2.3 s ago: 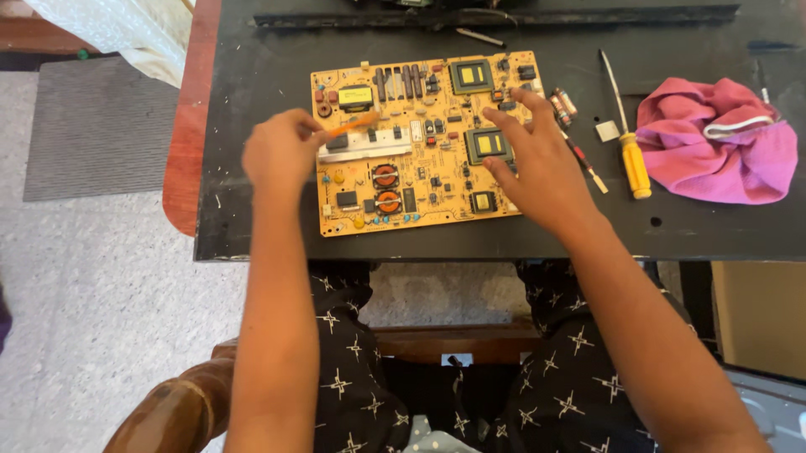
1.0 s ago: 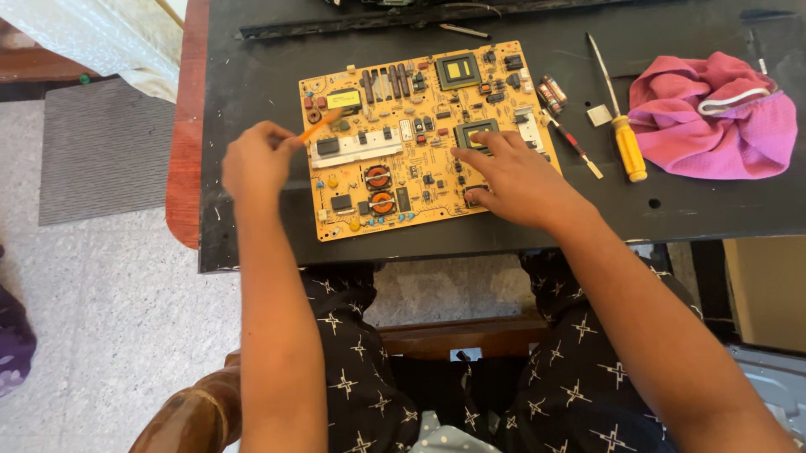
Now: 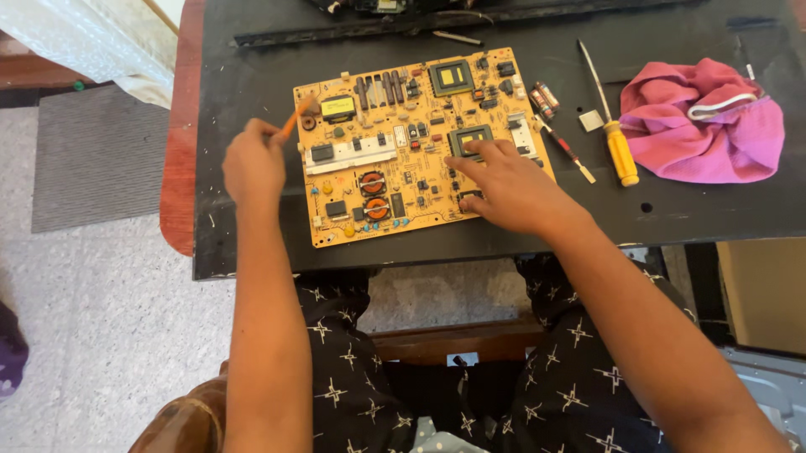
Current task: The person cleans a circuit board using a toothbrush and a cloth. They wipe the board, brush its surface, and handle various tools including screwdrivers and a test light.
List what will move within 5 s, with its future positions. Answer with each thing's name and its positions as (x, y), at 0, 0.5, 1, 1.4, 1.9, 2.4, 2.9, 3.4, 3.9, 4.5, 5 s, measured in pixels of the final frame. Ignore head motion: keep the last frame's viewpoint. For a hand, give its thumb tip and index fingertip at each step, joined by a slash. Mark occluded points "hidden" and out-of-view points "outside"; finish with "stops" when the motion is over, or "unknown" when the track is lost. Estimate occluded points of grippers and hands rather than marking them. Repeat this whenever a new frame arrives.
orange toothbrush: (287, 128) (277, 119) (299, 110) (352, 141) (396, 91) (406, 100) (398, 116) (429, 115) (423, 111) (411, 110) (420, 106)
left hand: (282, 134)/(275, 135) (276, 121)/(270, 120) (307, 112)/(299, 110) (349, 132)/(343, 119) (406, 111)/(405, 98) (293, 94)/(297, 81) (289, 87)/(300, 75) stops
right hand: (464, 205)/(452, 158) (466, 207)/(454, 160) (473, 208)/(457, 163) (435, 189)/(430, 148) (410, 157)/(416, 105) (439, 130)/(420, 93) (427, 136)/(404, 105) (452, 127)/(436, 104) (450, 143)/(428, 108) (437, 145)/(416, 111) (440, 140)/(425, 106)

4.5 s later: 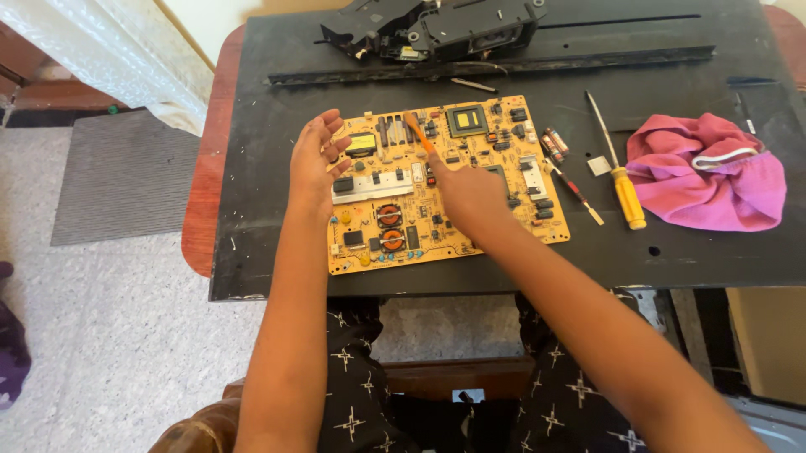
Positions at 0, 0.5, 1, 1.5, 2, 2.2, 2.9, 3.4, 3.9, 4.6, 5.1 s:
orange toothbrush: (432, 152) (440, 149) (461, 150) (460, 151) (511, 119) (512, 119) (515, 128) (480, 142) (499, 149) (513, 154) (608, 132)
left hand: (318, 124)/(335, 115) (320, 124)/(335, 114) (370, 142)/(369, 133) (424, 213)/(422, 170) (409, 205)/(410, 174) (407, 203)/(413, 179) (404, 207)/(416, 180) (402, 203)/(416, 179) (396, 203)/(415, 178) stops
right hand: (454, 186)/(436, 153) (457, 182)/(444, 149) (476, 180)/(465, 147) (471, 185)/(465, 150) (532, 136)/(538, 138) (520, 143)/(540, 148) (525, 150)/(537, 157) (496, 159)/(478, 139) (523, 162)/(500, 143) (539, 165)/(513, 144) (613, 148)/(601, 132)

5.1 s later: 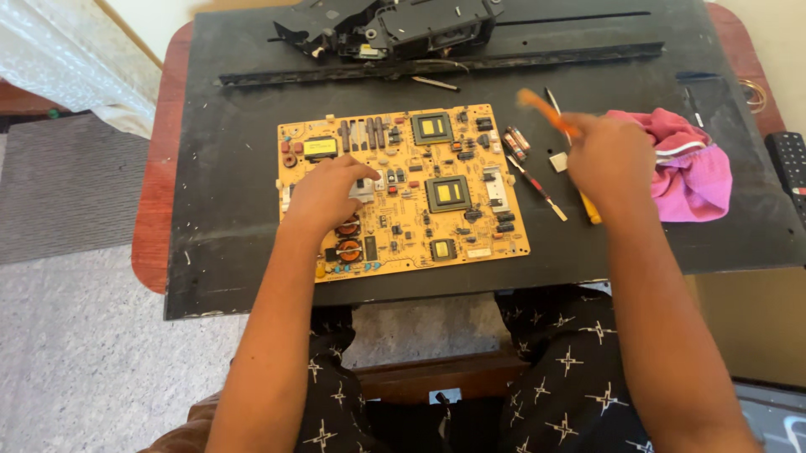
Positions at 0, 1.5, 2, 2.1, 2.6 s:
orange toothbrush: (567, 128) (531, 136) stops
yellow circuit board: (398, 189) (398, 189) (397, 181) (392, 171) (374, 131)
left hand: (355, 206)/(376, 180) (275, 189)/(258, 196) (291, 177)/(269, 188) (278, 169)/(257, 179) (218, 143)/(222, 135)
right hand: (572, 144)/(561, 128) (504, 184)/(517, 165) (506, 173)/(511, 147) (512, 159)/(512, 129) (521, 131)/(523, 98)

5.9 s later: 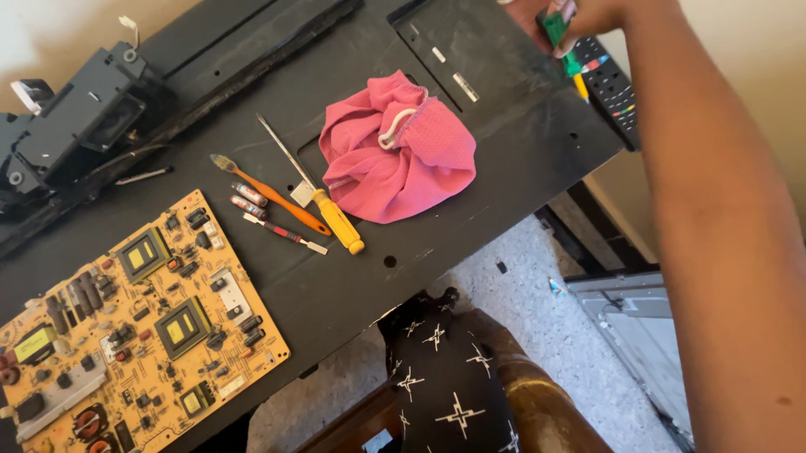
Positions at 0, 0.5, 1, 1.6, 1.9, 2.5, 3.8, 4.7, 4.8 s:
green-handled screwdriver: (569, 60) (470, 84) (216, 146) (76, 271) (125, 278) (206, 276) (218, 281) (210, 303) (195, 313)

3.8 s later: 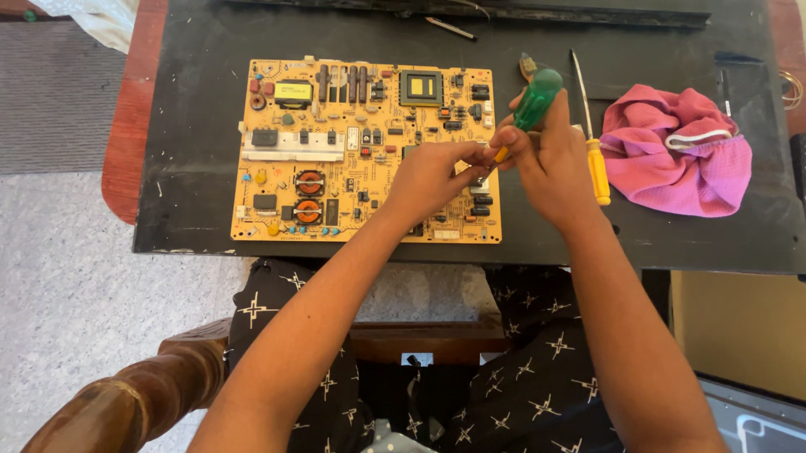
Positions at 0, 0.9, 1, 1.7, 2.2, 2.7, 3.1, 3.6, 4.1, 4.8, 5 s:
left hand: (485, 173)/(490, 157) (493, 133)/(498, 83) (503, 137)/(509, 79) (532, 145)/(515, 92) (515, 131)/(545, 84) (527, 134)/(522, 89) (528, 147)/(535, 100) (547, 144)/(544, 101) (527, 117)/(537, 72) (519, 120)/(544, 82) (517, 119)/(549, 86)
right hand: (504, 122)/(519, 105) (491, 146)/(504, 114) (492, 149)/(502, 121) (494, 164)/(487, 142) (495, 151)/(502, 116) (492, 156)/(496, 131) (507, 164)/(502, 136) (490, 170)/(498, 149) (481, 177)/(487, 156) (523, 144)/(517, 107) (510, 148)/(514, 121)

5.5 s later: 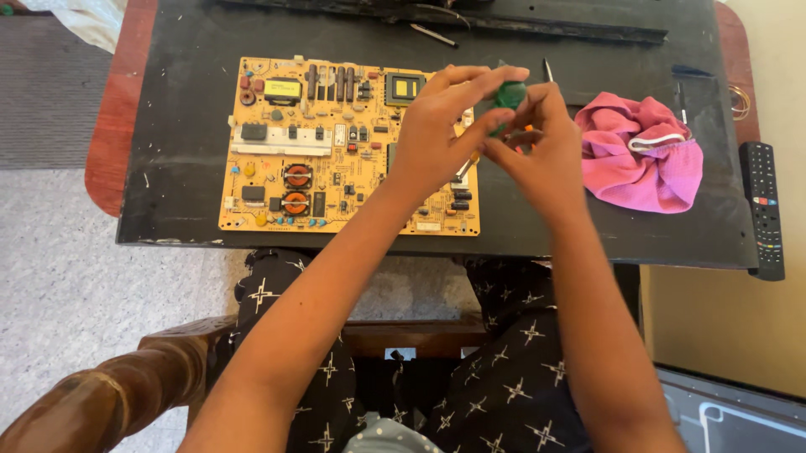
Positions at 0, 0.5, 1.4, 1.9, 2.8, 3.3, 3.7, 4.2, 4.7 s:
green-handled screwdriver: (492, 128) (485, 134) (542, 104) (507, 114) (480, 101) (483, 97) (459, 110) stops
left hand: (513, 116)/(518, 66) (503, 134)/(506, 77) (430, 87)/(440, 64) (438, 98)/(453, 85) (449, 95)/(458, 76) (444, 100)/(452, 82) (451, 84)/(467, 43) (467, 91)/(475, 48) (456, 82)/(467, 45)
right hand: (480, 138)/(513, 111) (463, 136)/(500, 116) (550, 82)/(559, 80) (497, 98)/(515, 92) (466, 92)/(480, 75) (459, 94)/(474, 89) (445, 119)/(459, 104) (464, 138)/(462, 109) (457, 141)/(460, 133)

